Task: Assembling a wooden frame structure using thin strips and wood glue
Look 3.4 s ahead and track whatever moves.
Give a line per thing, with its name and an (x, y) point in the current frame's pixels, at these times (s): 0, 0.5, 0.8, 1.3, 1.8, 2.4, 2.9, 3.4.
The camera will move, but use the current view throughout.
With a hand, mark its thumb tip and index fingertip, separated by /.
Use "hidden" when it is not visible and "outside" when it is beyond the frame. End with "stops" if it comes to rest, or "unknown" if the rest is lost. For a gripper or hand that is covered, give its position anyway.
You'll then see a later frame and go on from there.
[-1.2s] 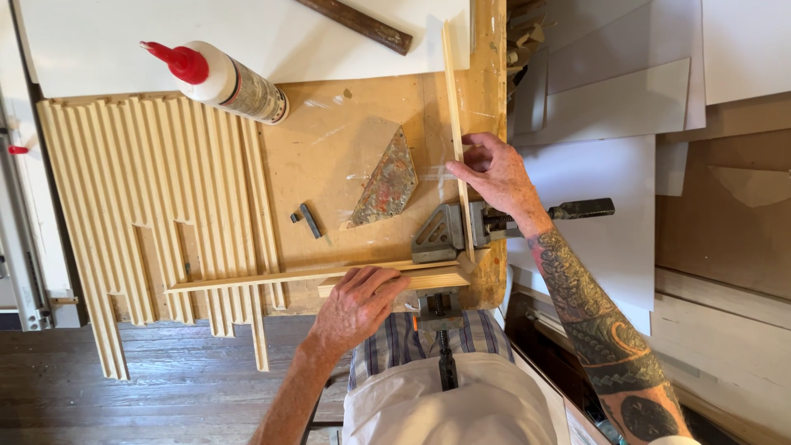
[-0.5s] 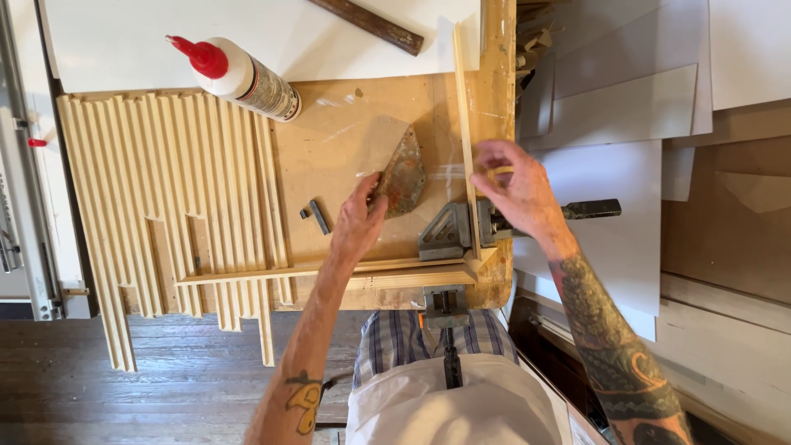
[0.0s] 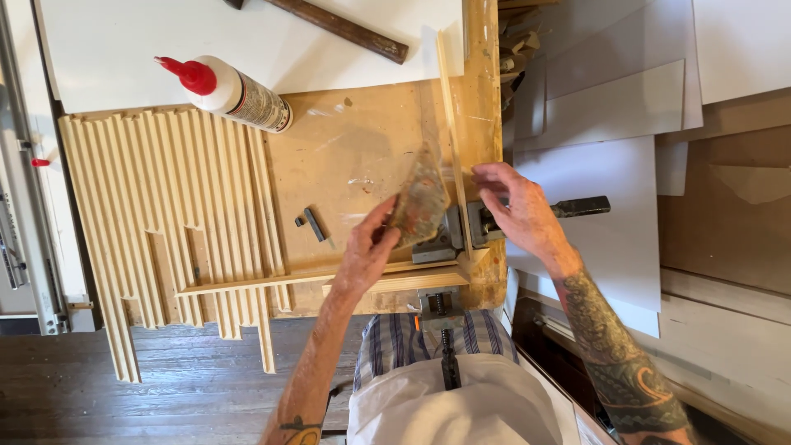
paint-stained triangular plate: (419, 205) (441, 227) (442, 229) (437, 244) (436, 246) (444, 238) stops
short mitered wooden strip: (402, 282) (402, 282) (402, 282) (402, 282) (408, 281) (405, 283) (421, 281) (437, 279)
left hand: (400, 232)/(399, 199) (412, 249)/(416, 218) (416, 250)/(421, 217) (417, 273)/(405, 244) (378, 295)/(379, 270) (369, 302)/(372, 277) (375, 295)/(396, 287) (394, 297)/(415, 287)
right hand: (482, 196)/(473, 174) (476, 178)/(469, 158) (468, 212)/(444, 181) (463, 253)/(422, 214) (463, 252)/(422, 216) (476, 189)/(474, 160) (476, 187)/(468, 162) (482, 208)/(474, 184)

